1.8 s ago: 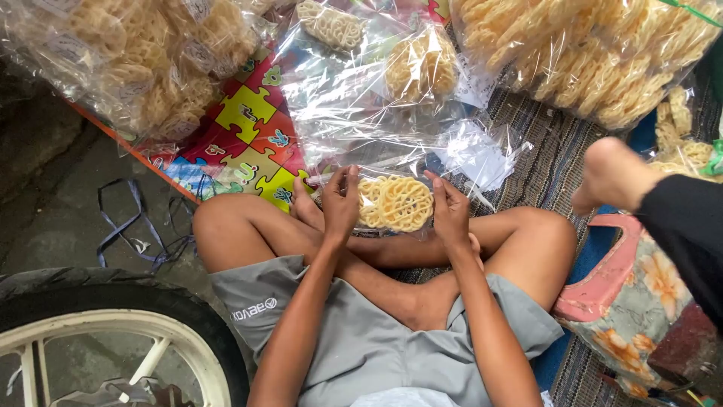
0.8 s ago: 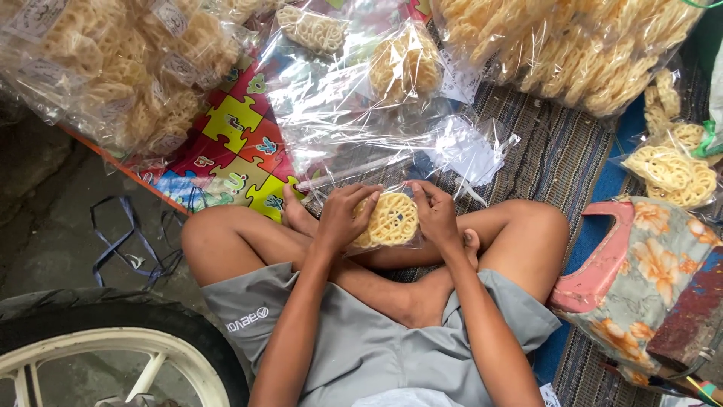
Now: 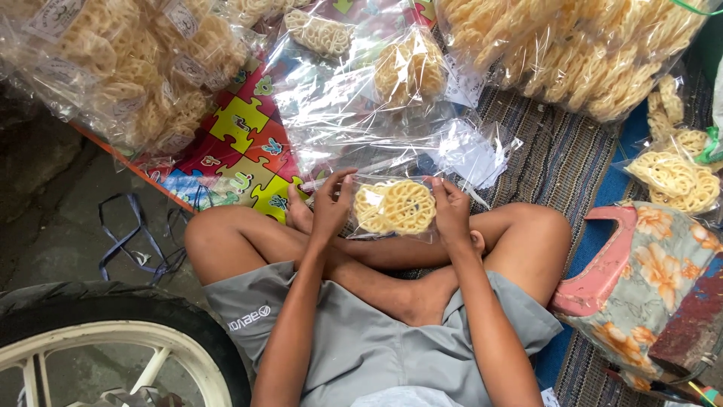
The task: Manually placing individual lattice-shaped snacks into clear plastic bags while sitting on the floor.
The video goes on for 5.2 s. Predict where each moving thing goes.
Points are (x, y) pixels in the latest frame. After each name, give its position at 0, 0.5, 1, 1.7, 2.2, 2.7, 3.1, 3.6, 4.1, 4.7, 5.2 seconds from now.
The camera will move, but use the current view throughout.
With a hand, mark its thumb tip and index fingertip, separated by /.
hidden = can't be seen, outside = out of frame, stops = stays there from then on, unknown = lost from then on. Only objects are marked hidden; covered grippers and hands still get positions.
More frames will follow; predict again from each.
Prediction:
small clear packet of lattice snacks: (394, 208) (402, 187) (396, 209) (390, 210) (388, 206) (387, 205) (391, 202) stops
left hand: (348, 180)/(356, 169) (372, 193)/(372, 176) (362, 194)/(361, 187) (346, 180)/(355, 184) (342, 176)/(351, 182) (337, 174)/(350, 173) (358, 184)/(356, 175) (377, 199)/(372, 191) (381, 204)/(375, 187) (388, 205)/(373, 185) (388, 203)/(372, 186)
right hand: (436, 180)/(423, 178) (445, 173)/(429, 188) (430, 184)/(421, 198) (427, 182)/(415, 180) (430, 182)/(416, 176) (429, 182)/(416, 178) (404, 204)/(412, 183) (404, 217)/(405, 199) (403, 213)/(404, 202) (397, 212)/(403, 207) (396, 209)/(400, 206)

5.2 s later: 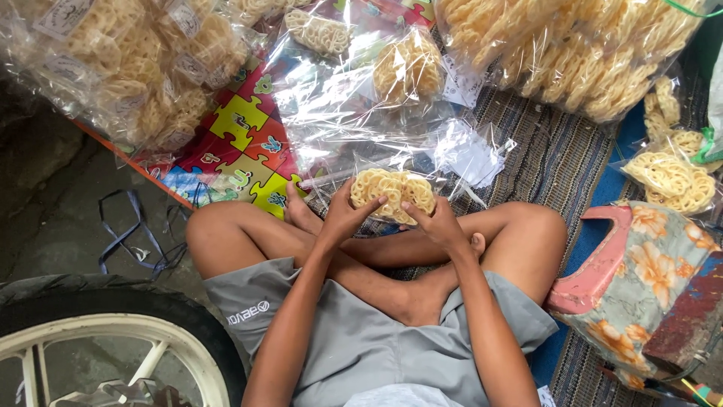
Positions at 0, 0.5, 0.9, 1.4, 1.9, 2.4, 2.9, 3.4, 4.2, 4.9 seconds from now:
small clear packet of lattice snacks: (392, 196) (392, 197) (392, 196) (393, 196) (392, 195) (393, 197) (380, 192) (406, 181) (402, 186) (392, 194)
left hand: (388, 201)/(373, 184) (388, 203)/(375, 184) (387, 204)/(372, 185) (388, 202)/(375, 182) (387, 202)/(373, 183) (388, 200)/(374, 184) (365, 191)/(354, 186) (356, 174)/(356, 171) (367, 195)/(362, 161) (373, 192)/(368, 184)
right hand: (396, 207)/(400, 204) (399, 211)/(401, 209) (404, 211)/(407, 212) (403, 211)/(405, 210) (405, 212)/(408, 210) (404, 210)/(408, 211) (439, 189)/(420, 186) (415, 201)/(418, 187) (457, 180)/(434, 174) (415, 199)/(413, 185)

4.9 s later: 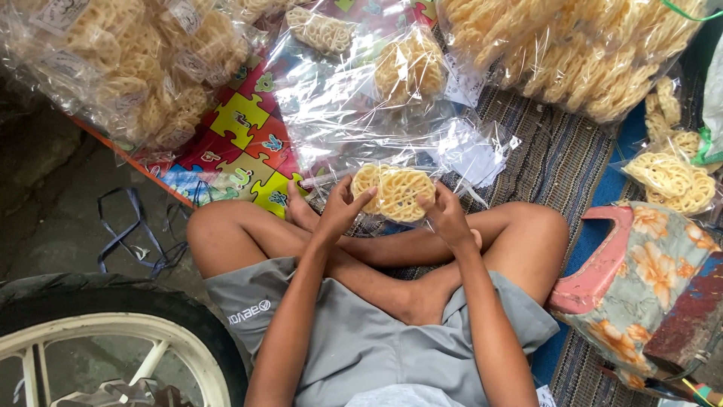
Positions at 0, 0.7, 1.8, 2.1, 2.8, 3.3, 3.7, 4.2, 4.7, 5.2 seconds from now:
small clear packet of lattice snacks: (393, 192) (396, 189) (390, 192) (392, 203) (383, 199) (372, 179) (398, 200) (497, 177) (455, 202) (456, 182)
left hand: (375, 190)/(370, 182) (374, 192)/(370, 177) (363, 183)/(358, 177) (357, 175)/(365, 170) (338, 171)/(353, 178) (329, 168)/(331, 154) (353, 177)/(359, 158) (403, 191)/(401, 176) (405, 194)/(398, 196) (406, 186)/(405, 187)
right hand: (416, 197)/(415, 184) (415, 195)/(418, 182) (408, 207)/(441, 162) (435, 180)/(416, 177) (429, 176)/(413, 167) (409, 194)/(407, 188) (421, 203)/(420, 197) (522, 178)/(521, 181) (482, 198)/(479, 204) (469, 194)/(472, 193)

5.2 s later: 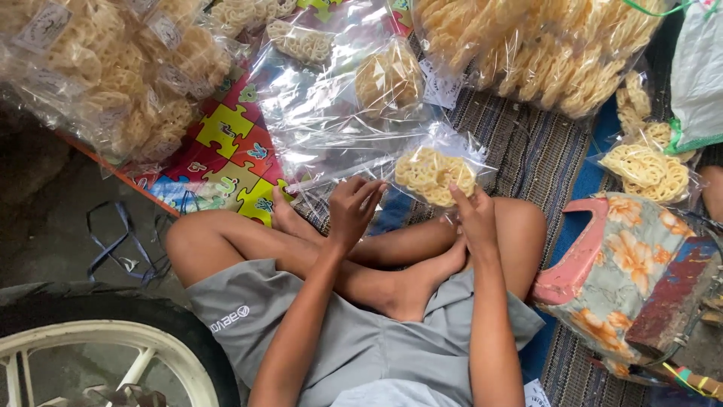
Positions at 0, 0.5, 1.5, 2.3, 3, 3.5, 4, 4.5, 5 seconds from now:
small clear packet of lattice snacks: (435, 176) (367, 131) (389, 92) (381, 82) stops
large clear plastic bag: (345, 121) (337, 104) (331, 122) (344, 131) (363, 133) (359, 117) (359, 118) (358, 115) (334, 122)
small clear packet of lattice snacks: (645, 171) (645, 171) (645, 171) (645, 171) (645, 171) (645, 182) (674, 180) (656, 150) (568, 136)
small clear packet of lattice snacks: (654, 136) (654, 136) (654, 136) (654, 136) (654, 136) (668, 147) (677, 135) (615, 102) (544, 171)
left hand: (384, 182)/(384, 183) (390, 186)/(394, 183) (299, 134)/(300, 142) (301, 144)/(298, 142) (296, 143)/(286, 130) (295, 146)/(285, 133) (299, 145)/(290, 136) (301, 137)/(293, 134) (293, 153)/(281, 137)
right hand: (449, 188)/(452, 187) (356, 151)/(377, 159) (375, 116)/(392, 114) (392, 203)/(386, 192) (598, 164)/(672, 128) (619, 177)/(689, 138) (676, 153)/(701, 131) (632, 115)/(651, 105) (562, 97)/(582, 82)

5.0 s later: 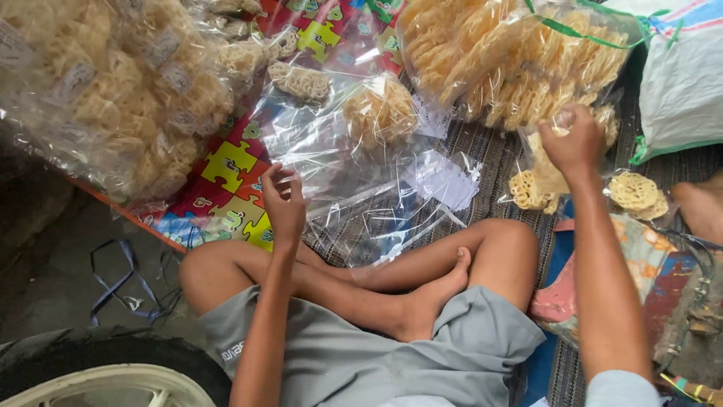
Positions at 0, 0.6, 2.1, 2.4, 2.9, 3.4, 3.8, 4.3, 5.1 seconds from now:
small clear packet of lattice snacks: (554, 158) (394, 220) (374, 215) (372, 212) (372, 213) (373, 213) (374, 214) (376, 211) (371, 205)
left hand: (296, 180)/(284, 165) (342, 220)/(342, 211) (365, 227)/(355, 200) (363, 224)/(354, 200) (365, 230)/(359, 207) (367, 229)/(357, 203) (367, 230)/(356, 205) (370, 226)/(361, 201) (368, 221)/(351, 207)
right hand: (545, 121)/(562, 108) (406, 204)/(416, 178) (376, 238)/(383, 212) (374, 243)/(382, 203) (378, 234)/(381, 204) (377, 235)/(387, 199) (376, 233)/(384, 200) (379, 230)/(387, 199) (383, 221)/(388, 195)

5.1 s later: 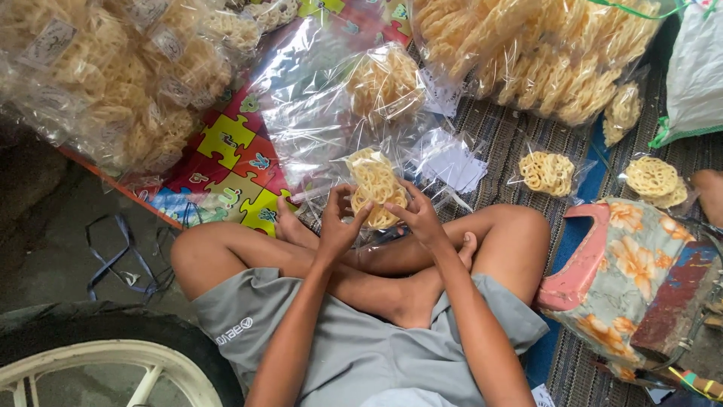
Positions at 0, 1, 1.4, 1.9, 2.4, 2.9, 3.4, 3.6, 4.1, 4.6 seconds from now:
small clear packet of lattice snacks: (376, 188) (361, 195) (372, 202) (375, 198) (381, 198) stops
left hand: (372, 205)/(355, 189) (357, 186)/(343, 202) (345, 197)/(339, 190) (351, 195)/(342, 190) (346, 195)/(345, 193) (347, 193)/(343, 191) (348, 194)/(344, 194) (345, 194)/(350, 199) (355, 197)/(354, 200) (356, 193)/(358, 198)
right hand: (388, 205)/(393, 178) (384, 212)/(384, 188) (399, 201)/(396, 184) (392, 206)/(395, 181) (394, 202)/(395, 201) (397, 196)/(398, 198) (395, 196)/(395, 195) (400, 193)/(398, 193) (413, 189)/(402, 188) (407, 194)/(401, 190)

